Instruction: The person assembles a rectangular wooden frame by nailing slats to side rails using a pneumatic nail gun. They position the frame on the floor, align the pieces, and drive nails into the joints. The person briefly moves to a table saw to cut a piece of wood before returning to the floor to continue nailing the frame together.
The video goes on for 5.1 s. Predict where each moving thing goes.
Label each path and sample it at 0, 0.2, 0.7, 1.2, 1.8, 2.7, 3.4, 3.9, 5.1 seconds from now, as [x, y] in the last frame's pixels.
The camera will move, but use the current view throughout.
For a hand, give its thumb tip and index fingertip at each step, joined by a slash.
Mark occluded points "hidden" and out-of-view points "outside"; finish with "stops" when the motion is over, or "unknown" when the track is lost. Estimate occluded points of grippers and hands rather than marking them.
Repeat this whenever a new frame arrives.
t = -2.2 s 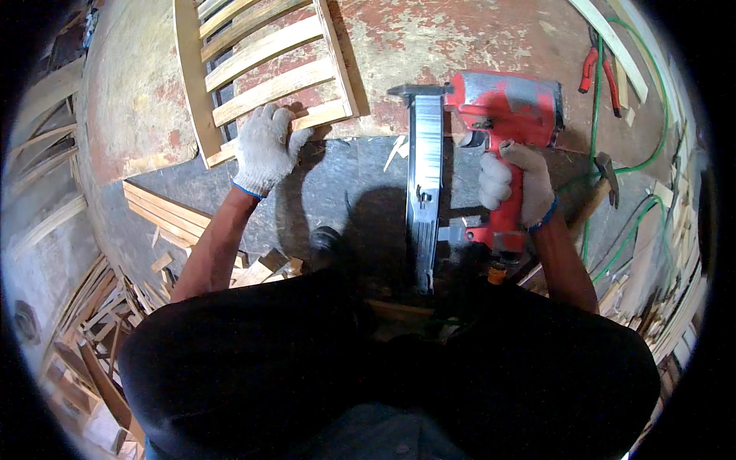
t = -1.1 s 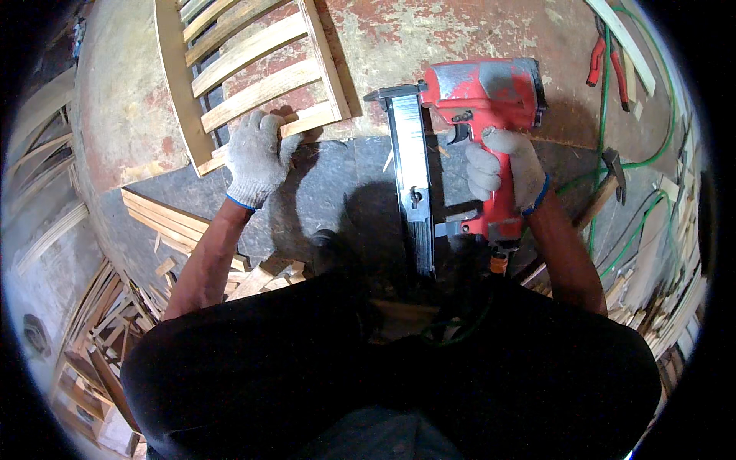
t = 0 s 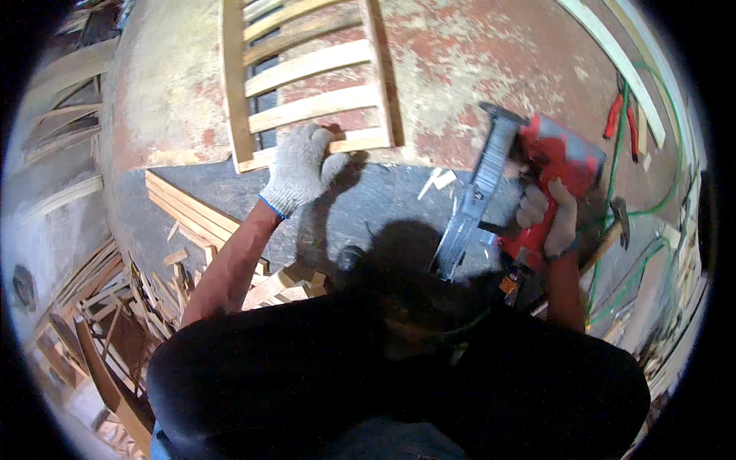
slatted wooden frame: [305, 52] [301, 32] [309, 14] [307, 70] [304, 51] [372, 73] [371, 76] [384, 96] [373, 101]
red pneumatic nail gun: [529, 184] [532, 183] [545, 171] [550, 177] [531, 178] [534, 177] [536, 179] [529, 181] [529, 181]
claw hammer with wooden handle: [606, 244] [606, 244] [606, 244] [606, 244] [606, 244] [606, 244] [606, 244] [606, 244] [557, 146]
left hand: [339, 155]/[331, 136] [228, 95]/[216, 94] [259, 87]/[267, 91] [268, 176]/[273, 171] [286, 136]/[269, 112] [491, 24]/[513, 24] [490, 26]/[503, 30] [491, 55]/[500, 45] [478, 39]/[493, 40]
right hand: [553, 181]/[540, 182] [550, 190]/[535, 186] [520, 208]/[520, 211] [451, 227]/[440, 218] [559, 187]/[567, 180] [522, 193]/[515, 194] [520, 197]/[516, 194] [525, 221]/[525, 218] [578, 210]/[586, 201]

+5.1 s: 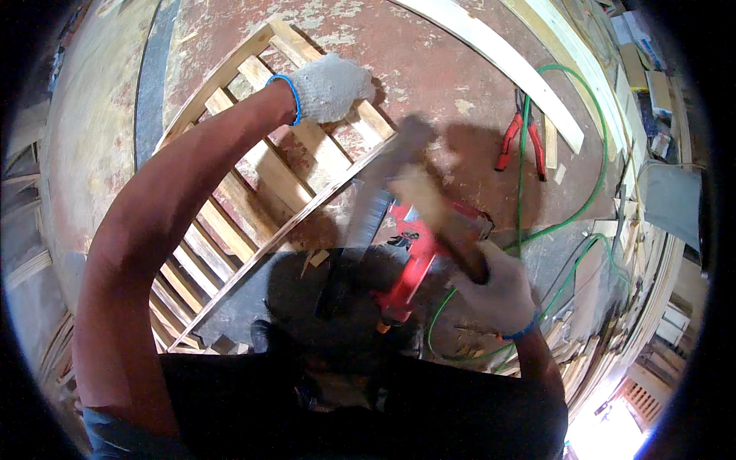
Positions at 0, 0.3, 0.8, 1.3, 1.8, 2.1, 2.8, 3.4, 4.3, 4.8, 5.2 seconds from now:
red pneumatic nail gun: [408, 244] [408, 244] [408, 244] [408, 244] [408, 244] [408, 244] [409, 239] [433, 235] [430, 233] stops
claw hammer with wooden handle: [431, 205] [375, 201] [386, 193] [446, 176] [444, 178] [497, 200] [508, 233] stops
left hand: [342, 100]/[361, 96] [342, 103]/[359, 99] [344, 101]/[365, 95] [348, 105]/[358, 96] [343, 102]/[359, 91] [349, 111]/[361, 95] [369, 128]/[398, 130] [380, 63]/[358, 62] [373, 62]/[354, 61] stops
right hand: [458, 270]/[470, 255] [424, 241]/[445, 229] [428, 240]/[448, 232] [440, 244]/[440, 238] [442, 259]/[442, 262] [476, 249]/[476, 246] [403, 263]/[397, 264] [435, 252]/[417, 238] [434, 253]/[419, 269] stops

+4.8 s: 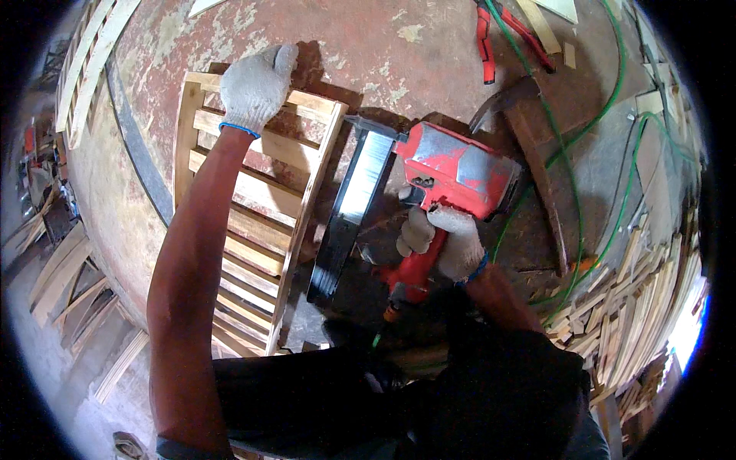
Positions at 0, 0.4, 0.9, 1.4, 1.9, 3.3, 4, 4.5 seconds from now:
slatted wooden frame: [247, 219] [247, 219] [247, 218] [255, 215] [248, 204] [229, 184] [229, 192] [241, 183]
red pneumatic nail gun: [423, 193] [426, 191] [427, 191] [457, 211] [423, 240] stops
left hand: [292, 49]/[284, 58] [292, 47]/[284, 57] [291, 46]/[285, 58] [300, 46]/[288, 53] [286, 323]/[271, 302] [243, 268]/[236, 264] [247, 269]/[246, 268] [265, 345]/[262, 345]
right hand: [438, 209]/[435, 230] [441, 211]/[439, 233] [436, 209]/[433, 227] [455, 226]/[444, 235] [359, 204]/[357, 154] [386, 162]/[386, 158] [397, 139]/[394, 126] [399, 142]/[388, 115]

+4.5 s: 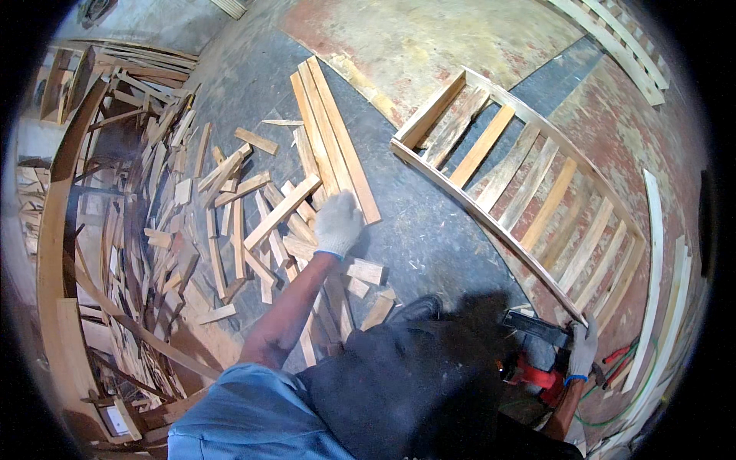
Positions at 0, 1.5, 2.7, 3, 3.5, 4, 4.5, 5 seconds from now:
slatted wooden frame: [531, 190] [537, 195] [541, 191] [541, 191] [561, 217] [561, 219] [536, 216] [514, 201]
red pneumatic nail gun: [538, 359] [538, 359] [538, 359] [538, 359] [538, 359] [538, 359] [538, 359] [518, 377]
long wooden strip: [317, 149] [407, 183] [555, 203] [554, 198] [581, 218] [582, 220] [554, 220] [553, 219]
left hand: [355, 210]/[348, 204] [423, 196]/[443, 199] [580, 266]/[571, 245] [578, 254]/[568, 234] [576, 233]/[568, 210] [572, 229]/[566, 206] [539, 225]/[545, 205] [540, 225]/[544, 207]
right hand: [580, 326]/[586, 313] [577, 314]/[586, 298] [609, 319]/[614, 312] [609, 304]/[622, 295] [591, 313]/[598, 308] [594, 310]/[595, 310] [568, 332]/[575, 327] [518, 393]/[509, 394]

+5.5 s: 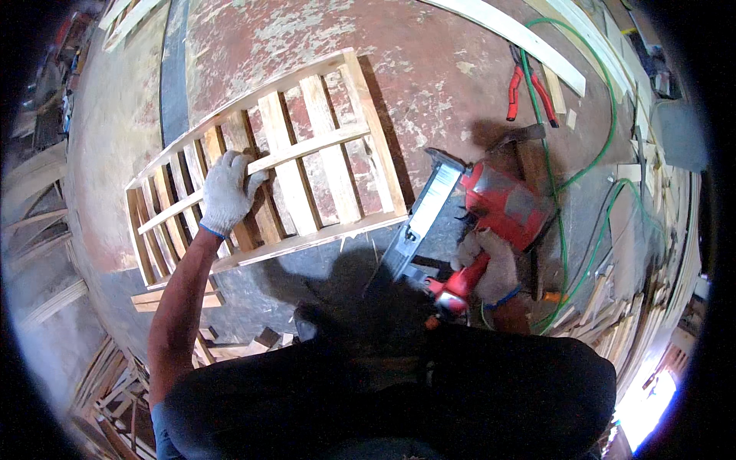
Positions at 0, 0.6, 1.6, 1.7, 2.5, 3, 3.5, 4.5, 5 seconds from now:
slatted wooden frame: [253, 175] [254, 176] [252, 177] [253, 177] [250, 179] [250, 180] [252, 175] [233, 189] [239, 191]
red pneumatic nail gun: [474, 228] [480, 154] [470, 152] [470, 152] [470, 153] [470, 150] [475, 151] [500, 146] [500, 146]
long wooden strip: [251, 168] [252, 172] [251, 174] [252, 174] [249, 174] [251, 174] [250, 172] [232, 174] [238, 181]
left hand: [264, 173]/[250, 160] [261, 176]/[248, 162] [260, 176]/[248, 163] [260, 176]/[248, 163] [258, 176]/[249, 163] [259, 177]/[248, 163] [259, 176]/[249, 162] [226, 247]/[255, 239] [244, 248]/[251, 243]
right hand: [482, 232]/[475, 251] [504, 147]/[479, 148] [489, 148]/[495, 170] [489, 148]/[494, 170] [489, 149]/[495, 172] [491, 147]/[467, 160] [493, 141]/[466, 157] [414, 190]/[415, 180] [397, 202]/[414, 204]

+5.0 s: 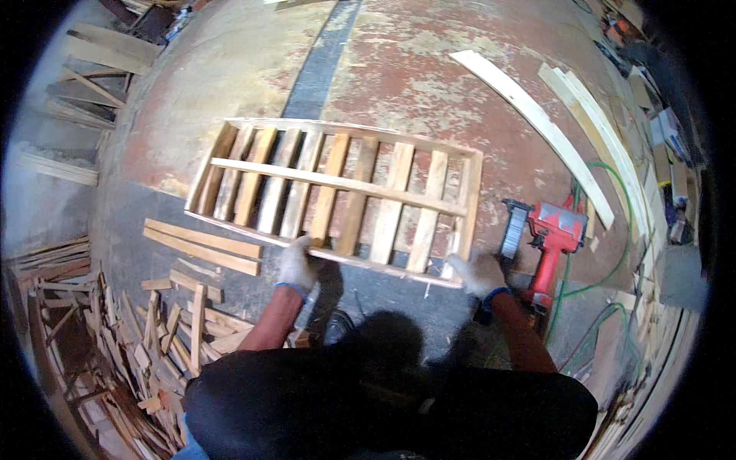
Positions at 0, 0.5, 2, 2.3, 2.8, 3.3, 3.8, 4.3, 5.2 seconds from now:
slatted wooden frame: [331, 190] [322, 152] [333, 186] [332, 188] [326, 190] [332, 194] [335, 194] [352, 189] [358, 183]
red pneumatic nail gun: [543, 242] [543, 242] [543, 242] [545, 250] [548, 249] [550, 255] [542, 254] [530, 248] [518, 237]
long wooden strip: [336, 182] [318, 152] [334, 181] [335, 182] [329, 181] [333, 182] [333, 184] [343, 186] [341, 190]
left hand: [308, 238]/[315, 238] [247, 159]/[256, 162] [394, 201]/[396, 176] [402, 198]/[397, 189] [401, 194]/[398, 191] [404, 195]/[402, 194] [403, 198]/[401, 197] [399, 200]/[399, 188] [385, 201]/[390, 184]
right hand: [454, 258]/[461, 266] [474, 224]/[460, 222] [487, 280]/[493, 265] [543, 283]/[551, 281] [558, 246]/[549, 253] [563, 248]/[556, 266] [559, 251]/[551, 272] [549, 256]/[538, 273] [535, 248]/[510, 245]

